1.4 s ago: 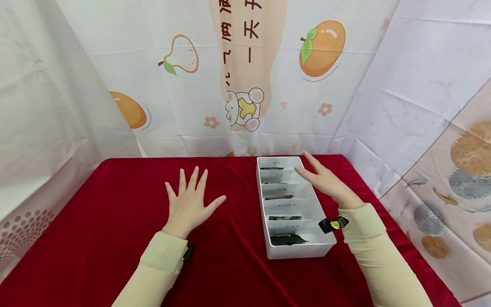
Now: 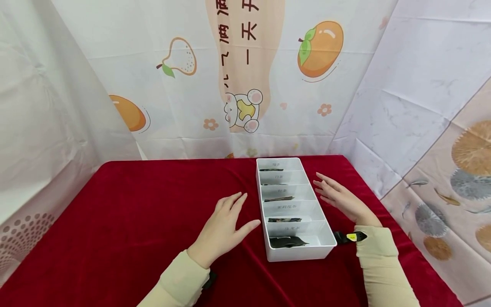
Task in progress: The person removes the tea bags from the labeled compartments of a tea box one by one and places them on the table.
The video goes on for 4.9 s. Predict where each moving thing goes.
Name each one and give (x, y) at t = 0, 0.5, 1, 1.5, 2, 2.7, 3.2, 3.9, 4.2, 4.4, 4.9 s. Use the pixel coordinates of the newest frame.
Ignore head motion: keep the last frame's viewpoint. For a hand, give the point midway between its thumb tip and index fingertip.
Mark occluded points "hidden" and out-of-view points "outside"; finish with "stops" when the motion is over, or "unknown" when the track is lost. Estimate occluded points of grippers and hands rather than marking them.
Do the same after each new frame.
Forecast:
dark tea packet with pale yellow label: (288, 242) (288, 242) (288, 242) (288, 242) (291, 242) (292, 244) (291, 242) (281, 223) (266, 208) (258, 197) (246, 190)
left hand: (250, 209) (267, 224) (285, 240) (286, 250) (283, 252) (283, 250) (283, 239) (271, 212) (257, 194) (247, 184) (237, 177)
right hand: (320, 179) (315, 187) (311, 192) stops

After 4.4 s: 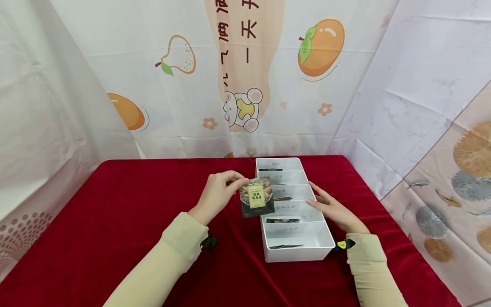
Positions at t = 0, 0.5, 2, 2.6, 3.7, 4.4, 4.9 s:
dark tea packet with pale yellow label: (257, 197) (245, 190) (236, 198) stops
left hand: (246, 183) (236, 177) (225, 189) (224, 192) (238, 179) (275, 221) (287, 263)

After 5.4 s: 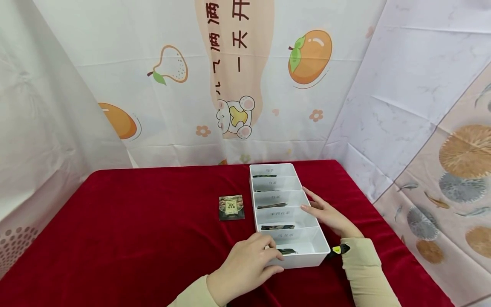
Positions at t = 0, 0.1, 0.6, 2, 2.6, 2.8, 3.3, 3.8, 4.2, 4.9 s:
dark tea packet with pale yellow label: (285, 252) (286, 252) (286, 249) (287, 253) (286, 246) (281, 242) (279, 226) (270, 206) (248, 189) (217, 196)
left hand: (282, 269) (282, 268) (279, 262) (278, 261) (277, 244) (274, 238) (267, 219) (256, 194) (234, 175) (208, 184)

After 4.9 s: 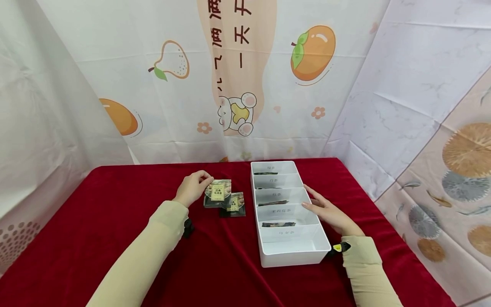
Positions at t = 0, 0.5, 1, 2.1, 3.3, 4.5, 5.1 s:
dark tea packet with pale yellow label: (218, 194) (210, 203) stops
left hand: (209, 181) (201, 193) (199, 194) (206, 185) (271, 223) (269, 229) (269, 220)

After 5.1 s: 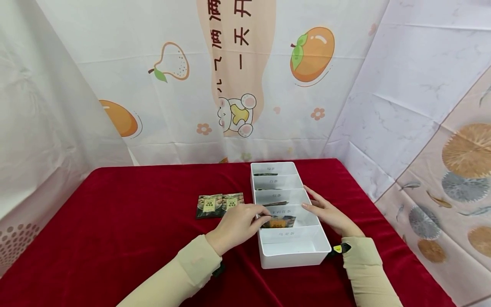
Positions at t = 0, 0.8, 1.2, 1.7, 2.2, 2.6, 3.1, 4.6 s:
dark tea packet with orange label: (278, 223) (265, 206) (250, 203) (231, 200) (216, 199) (207, 200) (194, 200) (188, 205)
left hand: (269, 221) (255, 193) (241, 190) (222, 189) (207, 188) (198, 188) (185, 190) (175, 193)

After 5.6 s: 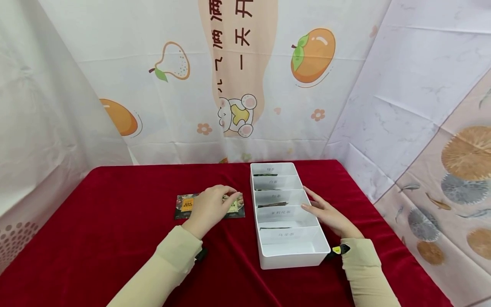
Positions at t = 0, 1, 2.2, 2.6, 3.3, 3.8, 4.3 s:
dark tea packet with orange label: (275, 228) (275, 228) (278, 228) (277, 223) (265, 206) (230, 194) (201, 192)
left hand: (237, 196) (272, 226) (271, 233) (269, 226) (251, 198) (220, 179) (192, 178)

